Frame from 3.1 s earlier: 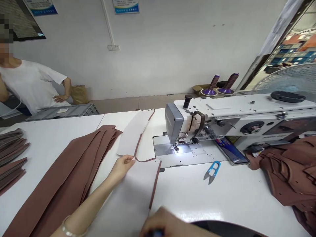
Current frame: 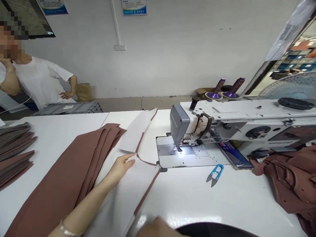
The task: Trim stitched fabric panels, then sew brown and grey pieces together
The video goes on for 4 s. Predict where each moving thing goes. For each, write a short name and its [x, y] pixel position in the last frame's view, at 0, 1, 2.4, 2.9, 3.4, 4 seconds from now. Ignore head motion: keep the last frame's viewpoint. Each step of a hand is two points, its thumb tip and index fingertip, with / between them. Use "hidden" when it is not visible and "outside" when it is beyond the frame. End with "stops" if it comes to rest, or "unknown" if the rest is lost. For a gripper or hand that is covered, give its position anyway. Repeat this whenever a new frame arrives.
blue thread snips: hidden [141, 187] [154, 154] [133, 202] [136, 197] [140, 191]
brown and grey fabric panel: [127, 196] [134, 223] hidden [57, 197] stops
brown and grey fabric panel: [137, 131] [137, 131] [142, 152] [121, 186] [136, 199] [136, 236]
left hand: [136, 159]/[137, 154] [128, 195]/[136, 189] unknown

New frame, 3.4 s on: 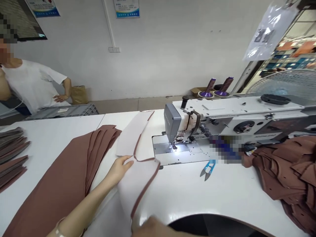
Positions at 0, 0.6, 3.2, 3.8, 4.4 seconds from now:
blue thread snips: [132, 194] [136, 188] hidden [139, 186] [138, 185]
brown and grey fabric panel: [131, 194] [131, 227] [65, 175] stops
brown and grey fabric panel: [133, 134] [133, 134] [124, 192] [128, 220] [129, 221]
left hand: [135, 161]/[135, 159] [124, 199]/[129, 197] [135, 161]/[136, 157] [130, 189]/[132, 194] [128, 188]/[130, 186]
right hand: [130, 224]/[128, 233] [137, 185]/[138, 198] [127, 230]/[126, 234] [141, 179]/[143, 195] [141, 184]/[141, 194]

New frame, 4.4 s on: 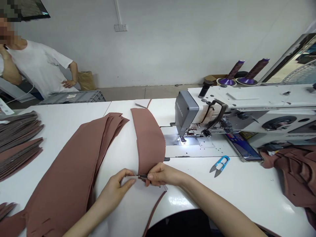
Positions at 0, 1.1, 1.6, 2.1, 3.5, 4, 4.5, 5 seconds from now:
blue thread snips: [144, 176] hidden [150, 146] [146, 154] outside [148, 183] [142, 183] [157, 162]
brown and grey fabric panel: [134, 209] [129, 169] [94, 172] [65, 174] stops
brown and grey fabric panel: [150, 140] [166, 144] [158, 144] [149, 146] [152, 200] [147, 214] [145, 217] [155, 211]
left hand: [134, 178]/[136, 175] [130, 122]/[131, 122] unknown
right hand: [147, 177]/[146, 186] [157, 150]/[156, 149] [159, 151]/[156, 150] [147, 157]/[146, 158] outside [148, 190]/[147, 178] [145, 190]/[145, 177] [152, 165]/[153, 161]

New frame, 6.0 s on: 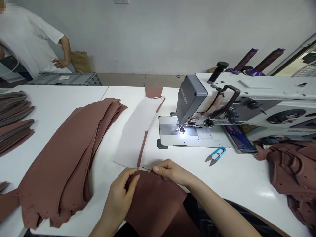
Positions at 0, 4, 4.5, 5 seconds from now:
blue thread snips: [150, 169] hidden [147, 164] [143, 167]
brown and grey fabric panel: [156, 201] [73, 137] stops
brown and grey fabric panel: [137, 132] [128, 174] [129, 203] [130, 208]
left hand: [137, 176]/[138, 174] [140, 144]/[136, 141] [131, 162]/[127, 153] [131, 169]/[125, 146]

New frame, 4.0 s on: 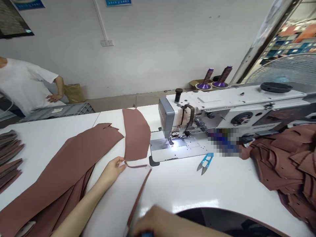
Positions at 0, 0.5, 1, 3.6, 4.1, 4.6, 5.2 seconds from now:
blue thread snips: hidden [137, 186] [133, 190] [142, 166] [143, 168] [145, 171] [129, 194]
brown and grey fabric panel: [118, 201] [111, 230] [113, 235] [26, 202] stops
brown and grey fabric panel: [137, 134] [137, 134] [137, 134] [144, 160] hidden hidden [128, 232]
left hand: [130, 165]/[127, 163] [121, 186]/[118, 177] [122, 194]/[116, 170] unknown

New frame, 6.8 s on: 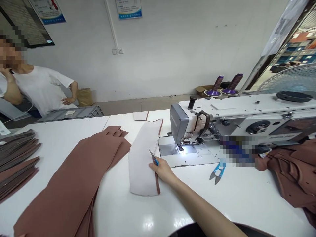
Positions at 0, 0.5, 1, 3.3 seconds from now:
blue thread snips: [155, 159] hidden hidden [160, 163]
brown and grey fabric panel: [144, 158] [124, 192] [138, 205] [67, 180]
brown and grey fabric panel: [141, 116] [141, 116] [141, 116] [147, 166]

